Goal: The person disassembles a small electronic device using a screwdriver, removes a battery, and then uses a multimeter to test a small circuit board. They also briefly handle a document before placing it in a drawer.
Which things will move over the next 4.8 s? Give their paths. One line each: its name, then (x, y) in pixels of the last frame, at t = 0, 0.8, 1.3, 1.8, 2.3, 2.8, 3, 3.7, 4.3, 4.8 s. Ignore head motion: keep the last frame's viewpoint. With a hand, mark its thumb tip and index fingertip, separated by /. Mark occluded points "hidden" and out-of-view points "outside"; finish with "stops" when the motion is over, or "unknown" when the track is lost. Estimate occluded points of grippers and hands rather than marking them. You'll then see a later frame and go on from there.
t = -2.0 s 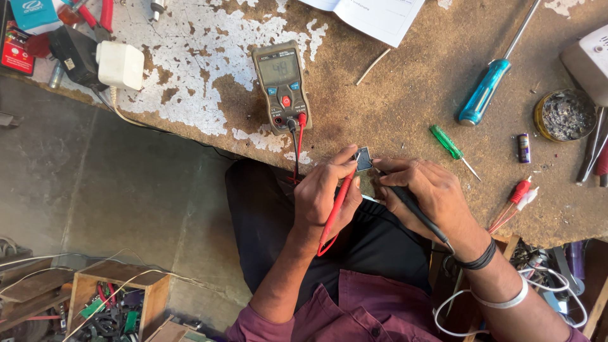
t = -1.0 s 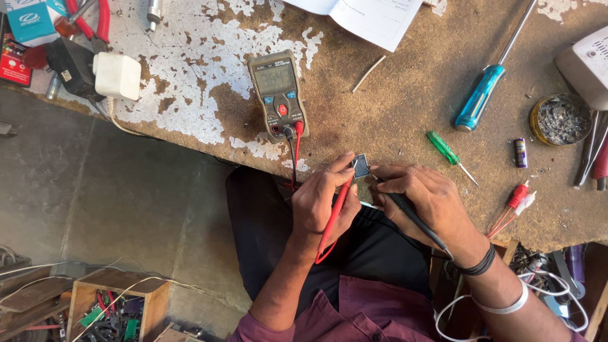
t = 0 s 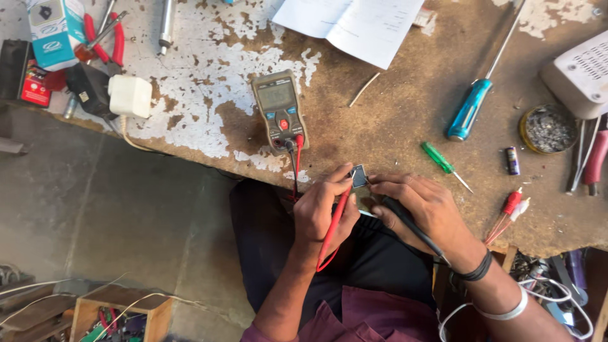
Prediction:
small black relay: (358, 177) (367, 186) (376, 196) (376, 193) (377, 190) (381, 184) (382, 186) (381, 189) (380, 184) (380, 182)
left hand: (353, 193)/(347, 184) (359, 200)/(351, 191) (364, 206)/(358, 196) (361, 205)/(357, 193) (365, 202)/(361, 189) (368, 204)/(364, 187) (368, 203)/(364, 188) (370, 206)/(368, 191) stops
right hand: (382, 210)/(384, 188) (381, 210)/(385, 187) (381, 215)/(389, 186) (383, 211)/(388, 191) (388, 205)/(395, 185) (383, 208)/(394, 184) (386, 210)/(397, 186) (384, 207)/(393, 184) stops

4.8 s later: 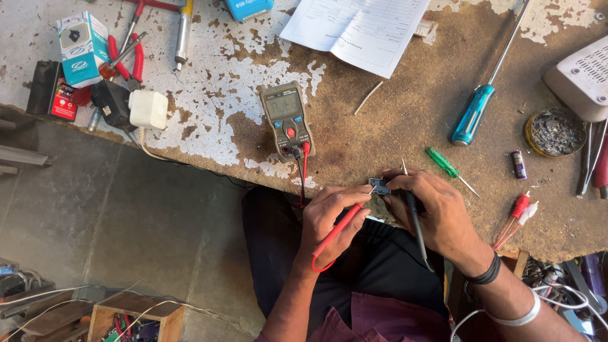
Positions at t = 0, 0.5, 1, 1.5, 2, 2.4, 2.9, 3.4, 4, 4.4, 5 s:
red multimeter probe: (338, 228) (339, 226) (339, 227) (331, 222) (336, 231) (333, 233) (350, 226) (350, 226) (350, 227) (346, 213) (372, 165)
black multimeter probe: (414, 217) (411, 217) (411, 219) (415, 218) (406, 215) (407, 214) (405, 220) (406, 225) (406, 227) (412, 208) (417, 202)
small black relay: (379, 186) (378, 190) (377, 190) (376, 189) (374, 189) (377, 189) (378, 199) (379, 197) (378, 194) (396, 177) (407, 174)
left hand: (369, 210)/(365, 196) (367, 209)/(366, 193) (368, 208)/(365, 194) (355, 204)/(348, 185) (351, 225)/(353, 183) (349, 218)/(344, 172) (374, 204)/(370, 186) (377, 206)/(372, 191) (375, 204)/(372, 190) (353, 195)/(353, 151) (385, 94)/(342, 57)
right hand: (387, 203)/(393, 185) (388, 201)/(390, 186) (387, 205)/(391, 188) (385, 206)/(392, 184) (380, 217)/(387, 184) (386, 203)/(388, 184) (383, 214)/(388, 189) (385, 220)/(389, 203) (386, 220)/(387, 201) (394, 193)/(405, 177) (400, 187)/(413, 165)

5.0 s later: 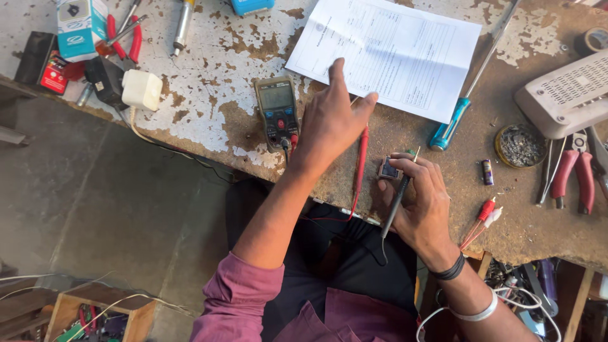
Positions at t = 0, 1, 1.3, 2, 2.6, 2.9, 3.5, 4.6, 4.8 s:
black multimeter probe: (397, 198) (427, 204) (439, 158) (430, 143) stops
white printed paper document: (385, 57) (241, 137) (254, 181) (294, 178) (291, 153) (295, 151) (336, 163) (330, 165) (330, 166)
left hand: (374, 95)/(336, 58) (192, 126)/(168, 92) (189, 163)/(169, 132) (241, 170)/(226, 146) (233, 172)/(219, 154) (235, 172)/(222, 156) (282, 184)/(274, 158) (284, 184)/(281, 178) (284, 183)/(282, 179)
right hand: (383, 183)/(396, 161) (408, 172)/(425, 152) (431, 148)/(438, 123) (360, 186)/(357, 171) (372, 177)/(370, 157) (373, 178)/(372, 157) (409, 182)/(406, 163) (402, 188)/(399, 169) (401, 189)/(398, 172)

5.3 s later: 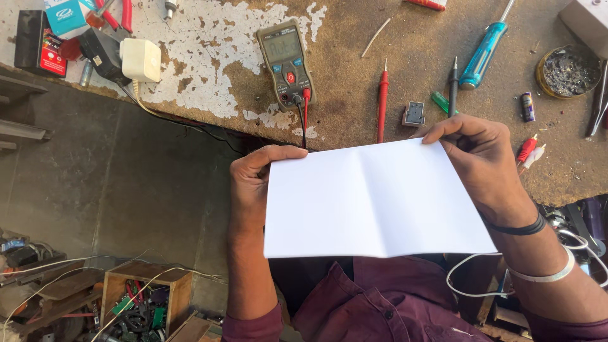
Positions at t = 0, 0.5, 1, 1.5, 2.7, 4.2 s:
white printed paper document: (371, 201) (382, 228) (374, 239) (337, 227) (356, 182) (372, 172)
left hand: (299, 170)/(301, 157) (295, 187)/(322, 183) (322, 226)/(348, 206) (288, 200)/(290, 190) (324, 191)/(319, 198) (328, 195)/(317, 186)
right hand: (437, 145)/(427, 143) (445, 157)/(413, 153) (378, 225)/(373, 212) (383, 228)/(381, 216) (379, 186)/(377, 172) (385, 185)/(382, 172)

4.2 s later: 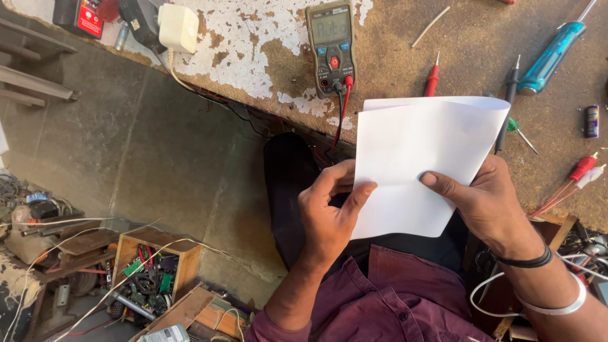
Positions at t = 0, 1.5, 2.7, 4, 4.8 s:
white printed paper document: (418, 163) (412, 171) (393, 205) (388, 187) (390, 197)
left hand: (371, 183)/(357, 172) (364, 178)/(348, 186) (336, 176)/(350, 167) (370, 192)/(365, 162) (338, 172)/(349, 166)
right hand: (428, 179)/(425, 164) (425, 188)/(418, 166) (439, 180)/(426, 181) (401, 217)/(406, 145) (423, 192)/(416, 203)

